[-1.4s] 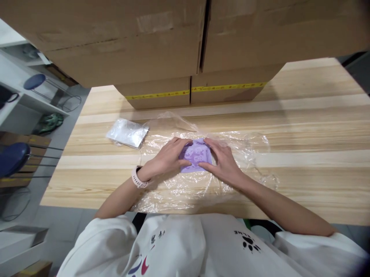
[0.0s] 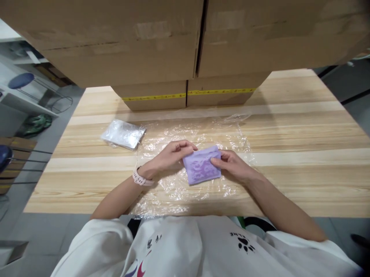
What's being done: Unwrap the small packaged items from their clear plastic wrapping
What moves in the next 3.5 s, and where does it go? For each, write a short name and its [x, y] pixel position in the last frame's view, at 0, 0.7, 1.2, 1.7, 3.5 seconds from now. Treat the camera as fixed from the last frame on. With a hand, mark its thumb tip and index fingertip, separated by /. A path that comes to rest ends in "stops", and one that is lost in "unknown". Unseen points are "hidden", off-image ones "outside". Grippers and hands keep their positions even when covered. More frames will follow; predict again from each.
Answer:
stack of purple sachets: [203, 165] [220, 173] [214, 172] [199, 152] [261, 114]
crinkled clear plastic wrap sheet: [195, 163] [193, 161] [196, 176] [203, 168] [248, 133]
left hand: [195, 151]/[196, 154] [192, 154]/[189, 158] [202, 129]/[194, 135] [199, 158]/[193, 141] [219, 142]/[216, 134]
right hand: [211, 160]/[207, 160] [229, 162]/[223, 164] [226, 164]/[221, 164] [204, 147]/[204, 147] [264, 121]/[262, 122]

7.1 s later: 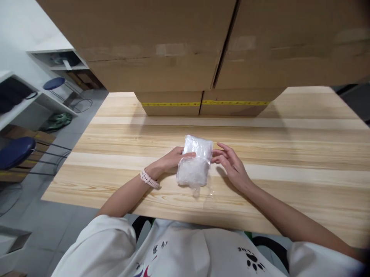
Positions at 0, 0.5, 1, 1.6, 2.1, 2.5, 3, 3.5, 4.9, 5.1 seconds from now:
silver foil sachets with green labels: [195, 158] [198, 154] [171, 136] [190, 146] [196, 156] stops
clear plastic wrap sheet: [194, 168] [197, 165] [200, 154] [213, 155] [219, 162] [219, 159] [210, 156] [206, 156] [209, 157] [212, 157]
left hand: [199, 154]/[197, 158] [199, 152]/[195, 156] [167, 134]/[165, 135] [187, 149]/[186, 148] [198, 171]/[189, 174] [192, 159]/[189, 163] [163, 144]/[158, 155] [162, 141]/[158, 142] [190, 167]/[187, 157] [188, 177]/[193, 155]
right hand: [220, 156]/[217, 145] [202, 177]/[202, 156] [240, 169]/[235, 174] unknown

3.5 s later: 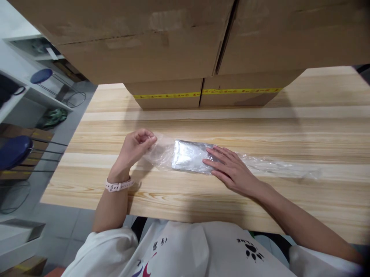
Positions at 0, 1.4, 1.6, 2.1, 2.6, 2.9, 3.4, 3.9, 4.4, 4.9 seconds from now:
clear plastic wrap sheet: [207, 157] [210, 157] [212, 157] [216, 164] [212, 157] [218, 160] [229, 164] [225, 162] [224, 158] [228, 155]
left hand: [158, 139]/[154, 141] [190, 166]/[187, 156] [188, 176]/[193, 152] [184, 148]/[181, 146] [191, 169]/[191, 147] [185, 160]/[186, 145] [165, 138]/[163, 141] [150, 133]/[151, 133] [147, 129]/[151, 135] [222, 160]/[220, 150]
right hand: [214, 170]/[203, 161] [215, 170]/[210, 154] [216, 167]/[211, 155] [248, 143]/[244, 147] [221, 171]/[217, 154] [242, 149]/[239, 151] [266, 134]/[265, 137] [263, 134]/[260, 138] unknown

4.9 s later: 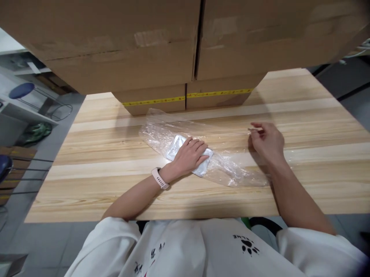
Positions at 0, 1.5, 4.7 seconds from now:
silver foil sachets with green labels: [190, 156] [183, 158] [160, 180]
clear plastic wrap sheet: [217, 152] [222, 163] [217, 163]
left hand: [210, 156]/[208, 148] [179, 167]/[189, 169] [147, 167]/[142, 176]
right hand: [255, 131]/[250, 124] [247, 132]/[247, 134] [265, 131]/[265, 131]

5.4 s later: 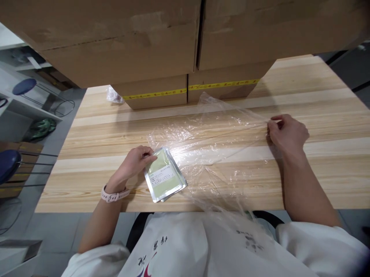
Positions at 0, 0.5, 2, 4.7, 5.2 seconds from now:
silver foil sachets with green labels: [165, 175] [165, 177] [220, 145] hidden hidden
clear plastic wrap sheet: [219, 158] [221, 158] [240, 178] hidden hidden
left hand: [157, 157]/[152, 161] [158, 159]/[158, 150] [227, 156]/[227, 150] [102, 104]/[98, 96] unknown
right hand: [272, 123]/[272, 121] [217, 152]/[214, 148] [225, 147]/[227, 129] [130, 193]/[123, 181] unknown

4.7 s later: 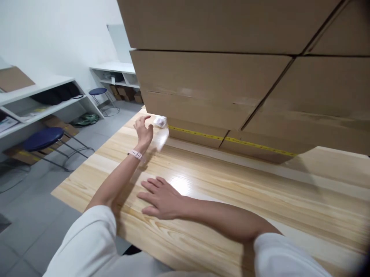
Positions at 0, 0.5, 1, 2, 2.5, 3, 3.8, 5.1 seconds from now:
small dark items rolled in clear plastic: [160, 122] [160, 122] [155, 130] [167, 155] [157, 148] [221, 207] [233, 206] [239, 191]
plastic-wrapped purple packet: hidden hidden [162, 129] [185, 168] stops

